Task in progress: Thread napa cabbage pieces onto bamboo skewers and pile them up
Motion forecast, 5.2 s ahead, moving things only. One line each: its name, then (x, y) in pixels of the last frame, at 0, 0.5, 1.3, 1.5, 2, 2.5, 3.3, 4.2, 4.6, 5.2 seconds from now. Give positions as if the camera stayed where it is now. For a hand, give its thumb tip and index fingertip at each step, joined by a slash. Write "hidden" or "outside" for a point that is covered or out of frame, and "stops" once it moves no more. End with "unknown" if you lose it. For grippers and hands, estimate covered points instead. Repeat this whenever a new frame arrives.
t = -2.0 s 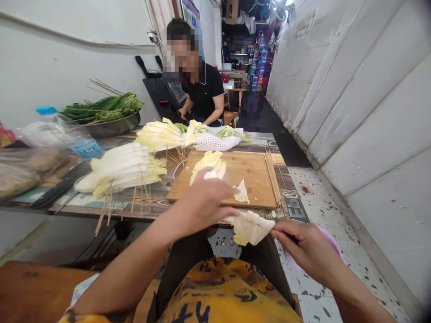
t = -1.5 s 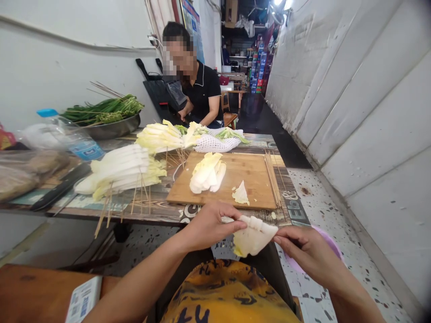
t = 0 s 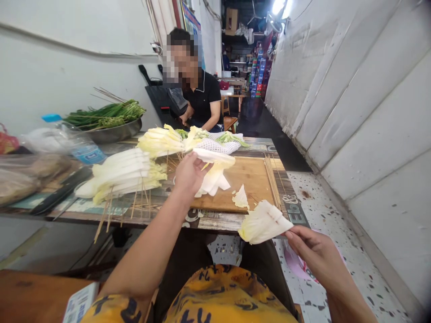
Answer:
bamboo skewer loaded with cabbage: (265, 223) (256, 228) (259, 232) (259, 232) (260, 233) (260, 233) (261, 238) (258, 242) (256, 240) (263, 233)
narrow napa cabbage piece: (214, 159) (219, 208) (231, 231) (223, 228) (227, 222) (227, 222) (226, 221) (228, 222) (235, 225) (244, 219)
left hand: (199, 153)/(199, 151) (223, 190)/(223, 191) (231, 202)/(237, 209) (226, 200)/(230, 207) (230, 210)/(233, 210) (230, 207)/(230, 211) (231, 210)/(235, 217) (233, 213)/(237, 220) (243, 219)/(246, 224) (225, 200)/(229, 193)
right hand: (287, 232)/(281, 239) (276, 237)/(268, 239) (276, 239)/(268, 240) (278, 240)/(270, 240) (278, 241)/(270, 240) (279, 239)/(271, 241) (280, 242)/(277, 252) (279, 241)/(278, 255) (276, 238)/(277, 253) (286, 235)/(285, 248)

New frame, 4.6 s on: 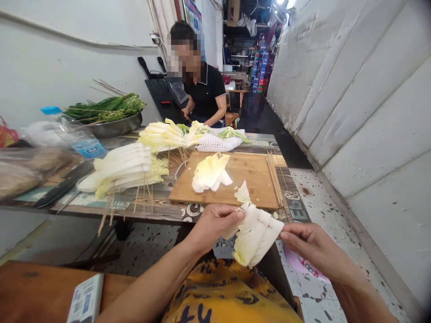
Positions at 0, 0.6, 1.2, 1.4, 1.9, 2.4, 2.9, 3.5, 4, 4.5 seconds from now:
bamboo skewer loaded with cabbage: (259, 235) (266, 228) (268, 222) (266, 216) (263, 173) (256, 186) (255, 186) (276, 171) (283, 196) (280, 204)
narrow napa cabbage piece: (238, 220) (247, 215) (252, 208) (252, 200) (256, 161) (250, 176) (249, 176) (262, 179) (277, 182) (272, 190)
pale napa cabbage piece: hidden hidden hidden hidden (233, 176) (233, 176) (233, 176) (238, 172) (233, 160) (227, 147)
left hand: (246, 214)/(249, 220) (227, 196)/(232, 189) (233, 179)/(236, 183) (231, 172)/(238, 173) (224, 178)/(232, 165) (254, 214)/(256, 193) (252, 212)/(254, 193) (231, 178)/(239, 175) (241, 172)/(241, 177) (228, 141)/(229, 143)
right hand: (279, 234)/(279, 248) (289, 231)/(287, 244) (291, 229)/(287, 240) (288, 224)/(285, 234) (275, 201)/(269, 199) (275, 220)/(266, 211) (271, 218)/(261, 206) (301, 198)/(294, 190) (298, 209)/(296, 203) (298, 220)/(295, 219)

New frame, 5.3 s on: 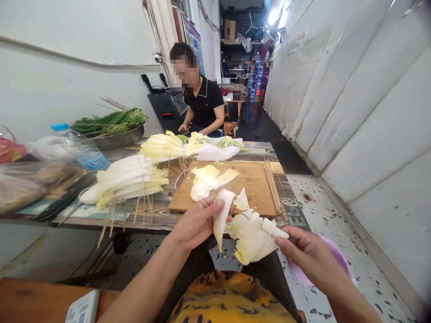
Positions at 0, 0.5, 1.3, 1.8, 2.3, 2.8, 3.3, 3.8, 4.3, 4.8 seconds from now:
bamboo skewer loaded with cabbage: (257, 237) (259, 238) (260, 239) (261, 240) (264, 242) (262, 245) (257, 241) (250, 232) (228, 219) (179, 180)
narrow napa cabbage piece: (242, 223) (245, 224) (247, 225) (247, 224) (248, 228) (245, 233) (243, 231) (241, 226) (217, 217) (175, 175)
pale napa cabbage piece: (222, 215) (221, 215) (223, 214) (224, 214) (226, 214) (230, 218) (229, 220) (232, 217) (208, 210) (162, 169)
left hand: (226, 202)/(229, 206) (224, 203)/(228, 209) (226, 205)/(230, 209) (227, 205)/(231, 209) (232, 210)/(234, 215) (236, 212)/(237, 222) (236, 214)/(237, 222) (237, 214)/(237, 193) (217, 200)/(223, 202) (151, 200)/(162, 185)
right hand: (276, 237)/(273, 247) (278, 240)/(275, 250) (280, 241)/(277, 251) (281, 241)/(280, 255) (284, 240)/(283, 253) (283, 238)/(281, 252) (277, 234)/(277, 248) (270, 230)/(274, 244) (270, 228)/(267, 235) (222, 199)/(223, 205)

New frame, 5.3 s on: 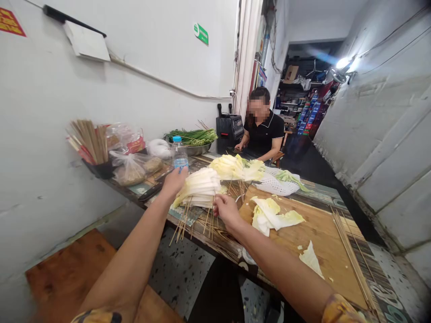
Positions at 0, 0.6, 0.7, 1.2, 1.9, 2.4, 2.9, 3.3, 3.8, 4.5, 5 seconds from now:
thin bamboo skewer: hidden hidden hidden (344, 242) (349, 313) (349, 314) outside outside outside outside outside
white-stemmed napa cabbage piece: hidden (271, 213) (271, 213) (267, 218) (263, 223) (294, 273) (295, 292) (299, 301) (298, 306) (304, 309) (308, 314)
left hand: (190, 168)/(190, 165) (224, 182)/(220, 170) (250, 199)/(247, 187) (286, 230)/(287, 235) (276, 224)/(278, 221) (316, 258)/(311, 254) (318, 286)/(313, 287) (308, 280)/(311, 288) (311, 283)/(310, 292) (318, 300)/(317, 308) (324, 305)/(323, 308)
right hand: (209, 196)/(210, 194) (369, 270)/(367, 264) (380, 275)/(380, 269) (355, 246)/(357, 244) outside outside/(331, 322) outside/(317, 322) outside/(342, 311) outside outside outside

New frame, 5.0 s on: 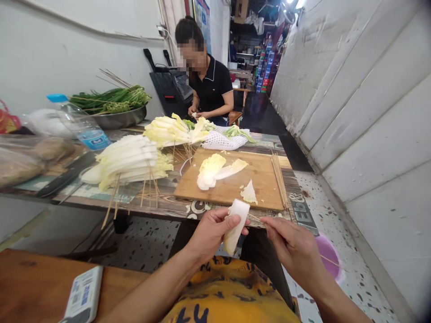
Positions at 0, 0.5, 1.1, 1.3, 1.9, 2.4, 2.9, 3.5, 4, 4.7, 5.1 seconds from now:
thin bamboo skewer: (279, 232) (276, 239) (264, 237) (266, 231) (285, 222) (284, 223) (274, 232) stops
white-stemmed napa cabbage piece: (235, 226) (245, 235) (247, 242) (252, 235) (268, 222) (267, 223) (257, 234) (258, 240) (260, 239) (262, 246) (262, 252)
long napa cabbage strip: (232, 169) (232, 169) (232, 169) (232, 169) (232, 169) (213, 160) (228, 210) (218, 211) (217, 217) stops
left hand: (241, 216)/(245, 218) (249, 226)/(253, 236) (252, 227)/(256, 238) (259, 228)/(262, 238) (223, 174)/(229, 176) (203, 171)/(200, 161) (212, 212)/(212, 211) (222, 199)/(224, 201) (223, 199)/(222, 207) (225, 205)/(225, 212) (230, 209)/(228, 217)
right hand: (269, 228)/(258, 221) (273, 240)/(260, 230) (278, 243)/(267, 241) (275, 235)/(265, 233) (290, 230)/(282, 226) (290, 232)/(282, 227) (280, 240)/(271, 238) (284, 243)/(270, 237) (284, 245)/(271, 238) (288, 247)/(273, 239) (287, 248)/(272, 238)

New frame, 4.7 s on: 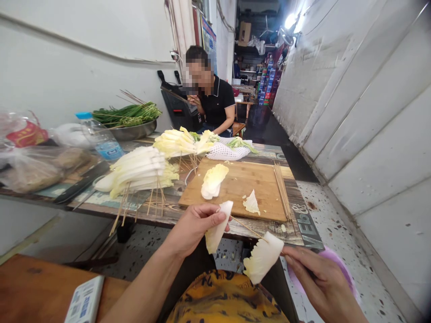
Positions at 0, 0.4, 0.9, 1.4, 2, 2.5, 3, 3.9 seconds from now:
thin bamboo skewer: (275, 246) (276, 246) (271, 241) (269, 242) (279, 236) (280, 238) (281, 238) (277, 241)
white-stemmed napa cabbage piece: (263, 257) (263, 265) (256, 260) (252, 260) (264, 244) (263, 243) (265, 243) (263, 248)
long napa cabbage strip: (219, 227) (221, 226) (227, 228) (228, 235) (256, 226) (255, 226) (257, 224) (255, 230)
slim napa cabbage piece: hidden hidden hidden hidden hidden (221, 182) (229, 189) (227, 216)
left hand: (227, 214)/(227, 221) (232, 218)/(230, 226) (237, 218)/(237, 226) (240, 228)/(241, 233) (205, 192)/(215, 184) (222, 189)/(217, 186) (230, 190)/(234, 195) (233, 201)/(233, 204)
right hand: (290, 260)/(274, 251) (289, 261)/(273, 250) (278, 251)/(265, 245) (274, 250)/(260, 245) (286, 246)/(276, 239) (285, 245)/(274, 237) (287, 245)/(277, 240) (285, 249)/(274, 241)

